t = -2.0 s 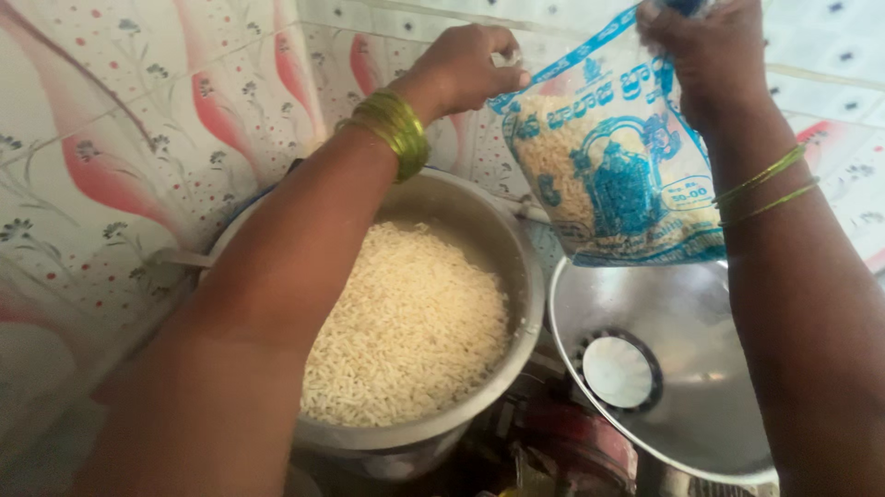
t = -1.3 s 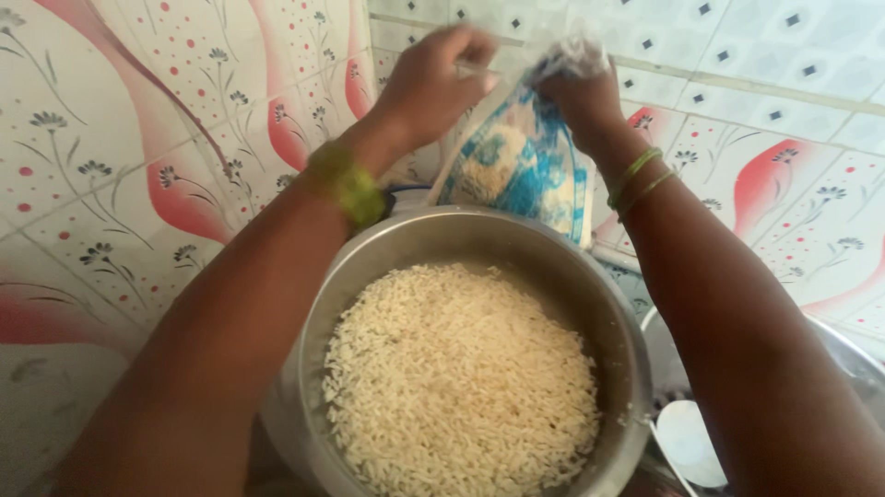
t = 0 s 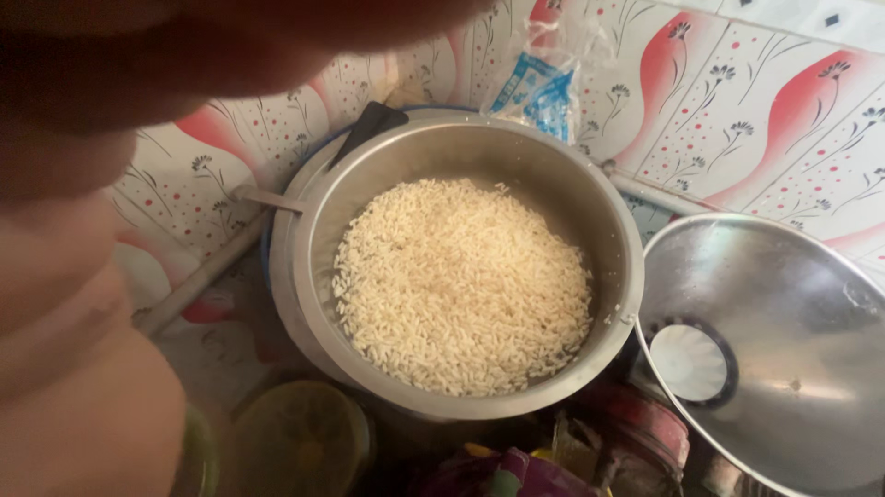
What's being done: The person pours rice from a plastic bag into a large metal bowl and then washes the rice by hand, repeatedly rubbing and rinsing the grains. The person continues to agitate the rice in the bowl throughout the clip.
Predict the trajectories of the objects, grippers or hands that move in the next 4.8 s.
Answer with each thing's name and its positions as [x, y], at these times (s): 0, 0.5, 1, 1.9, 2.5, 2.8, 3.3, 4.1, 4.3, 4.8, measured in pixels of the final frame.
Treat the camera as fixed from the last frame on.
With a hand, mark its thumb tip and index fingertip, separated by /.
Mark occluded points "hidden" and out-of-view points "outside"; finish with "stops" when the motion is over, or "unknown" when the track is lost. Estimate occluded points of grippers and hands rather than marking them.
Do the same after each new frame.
left hand: [84, 124]/outside [319, 146]/[305, 74] [429, 144]/[427, 138] [446, 109]/[456, 120] [466, 133]/[467, 134] [472, 139]/[477, 127] [469, 133]/[474, 130] [462, 143]/[466, 135] [464, 143]/[468, 136] [468, 153]/[472, 145]

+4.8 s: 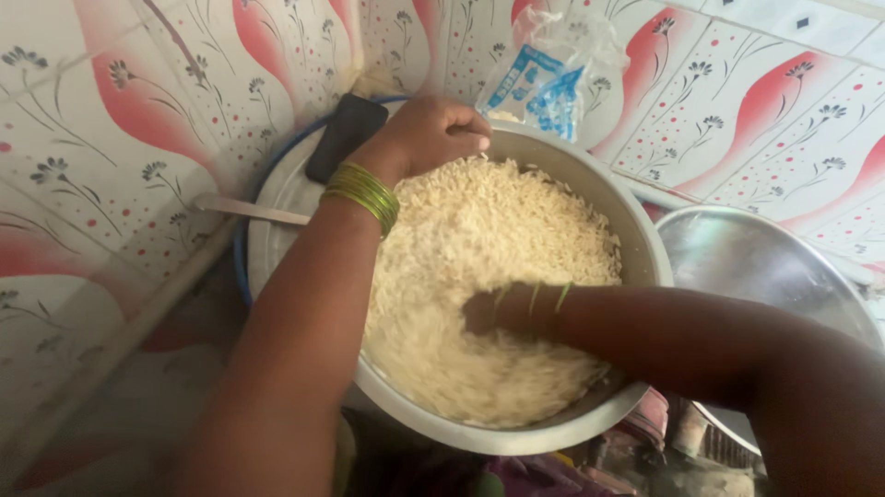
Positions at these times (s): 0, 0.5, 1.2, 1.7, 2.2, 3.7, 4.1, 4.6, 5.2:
black smartphone: [346, 137] [346, 137] [346, 137] [346, 137] [346, 137] [357, 121] [316, 140] [295, 163] [295, 163]
left hand: [484, 145]/[484, 136] [480, 142]/[480, 132] [476, 133]/[476, 121] [483, 132]/[480, 118] [479, 138]/[478, 124] [374, 161]/[321, 121] [358, 170]/[289, 134] [512, 162]/[497, 95] [489, 146]/[513, 117]
right hand: [470, 345]/[454, 327] [501, 331]/[479, 309] [473, 253]/[447, 214] [478, 350]/[449, 296] [421, 294]/[389, 245] [485, 296]/[461, 274] [489, 277]/[469, 252] [424, 323]/[393, 297] [499, 254]/[498, 225]

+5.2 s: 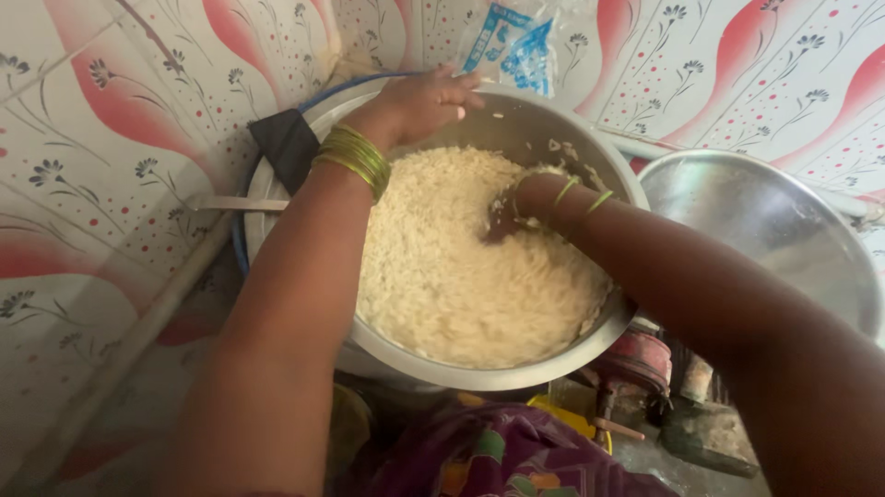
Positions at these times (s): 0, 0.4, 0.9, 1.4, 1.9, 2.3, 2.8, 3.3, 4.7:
left hand: [463, 116]/[484, 86] [443, 79]/[461, 75] [424, 145]/[437, 144] [415, 143]/[423, 135] [443, 146]/[437, 139] [421, 154]/[424, 147] [451, 111]/[439, 102] [431, 144]/[435, 118] [414, 153]/[427, 142]
right hand: [488, 224]/[486, 197] [437, 294]/[417, 262] [452, 229]/[440, 197] [500, 296]/[482, 269] [416, 231]/[411, 201] [479, 257]/[485, 244] [402, 283]/[386, 253] [450, 221]/[454, 199] [465, 226]/[458, 198]

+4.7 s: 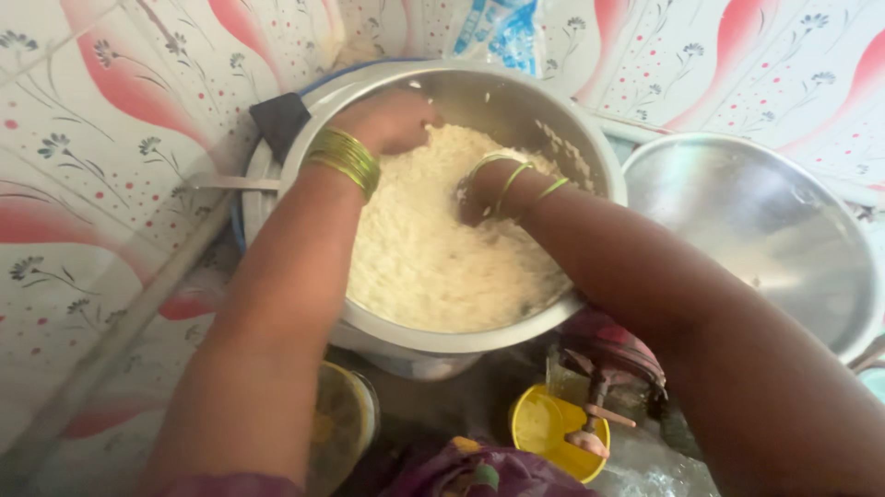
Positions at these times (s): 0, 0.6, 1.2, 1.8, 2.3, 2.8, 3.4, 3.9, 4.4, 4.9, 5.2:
left hand: [425, 134]/[438, 124] [420, 142]/[440, 128] [432, 122]/[445, 111] [427, 92]/[448, 79] [428, 89]/[435, 87] [442, 106]/[444, 99] [434, 110]/[442, 108] [442, 123]/[447, 102] [468, 117]/[455, 113] [445, 73]/[456, 64] [454, 87]/[443, 85]
right hand: [472, 212]/[467, 185] [415, 256]/[391, 229] [461, 247]/[442, 217] [435, 217]/[409, 165] [447, 276]/[411, 219] [413, 266]/[377, 243] [485, 214]/[483, 195] [422, 267]/[393, 233] [482, 176]/[486, 168] [471, 188]/[465, 148] [396, 269]/[362, 220]

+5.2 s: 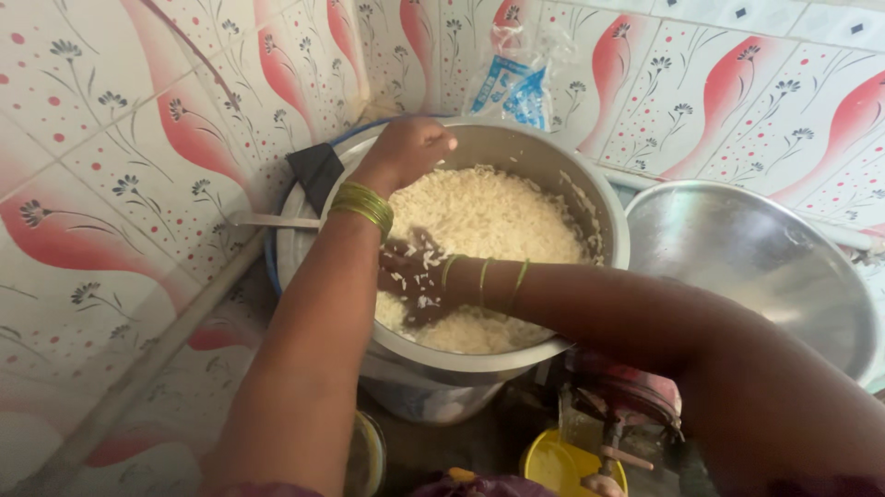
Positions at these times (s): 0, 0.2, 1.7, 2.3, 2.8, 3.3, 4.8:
blue-printed plastic rice bag: [513, 88] [513, 88] [562, 65] [539, 33] outside outside [671, 57]
left hand: [454, 146]/[444, 144] [454, 152]/[445, 149] outside outside unknown
right hand: [408, 310]/[375, 266] [426, 266]/[404, 232] [524, 123]/[493, 139] [541, 91]/[508, 102] [594, 55]/[528, 66] [624, 46]/[590, 36] outside

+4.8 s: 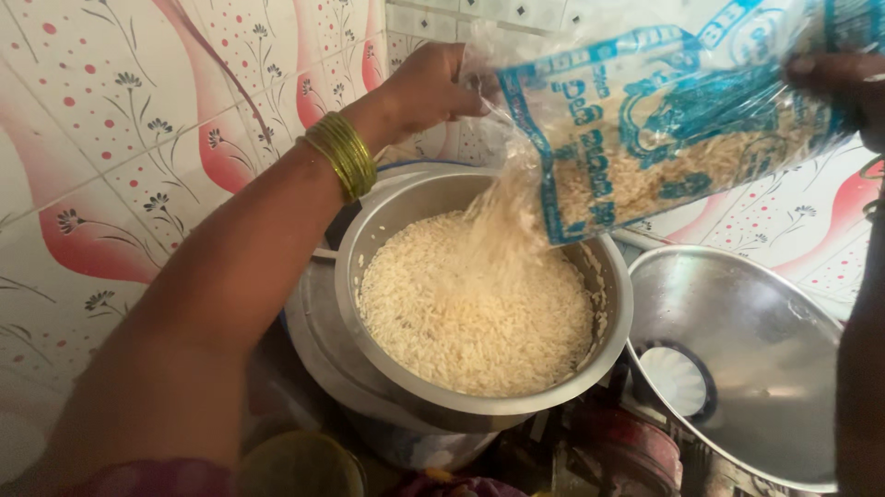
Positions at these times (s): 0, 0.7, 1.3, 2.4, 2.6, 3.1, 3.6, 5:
blue-printed plastic rice bag: [664, 124] [662, 117] [676, 126] [643, 150] [627, 156] [511, 121] [425, 117] [395, 175]
left hand: [483, 107]/[485, 88] [477, 67]/[470, 58] [501, 50]/[488, 52] [554, 90]/[550, 99] [578, 57]/[578, 70] [496, 10]/[506, 23] [450, 60]/outside [469, 191]/[474, 184]
right hand: [790, 76]/[788, 69] [818, 60]/[807, 70] [823, 84]/[827, 75] [704, 170]/[693, 168] [656, 190]/[653, 196] [567, 116]/[577, 117] [462, 81]/[460, 78] [453, 310]/[451, 275]

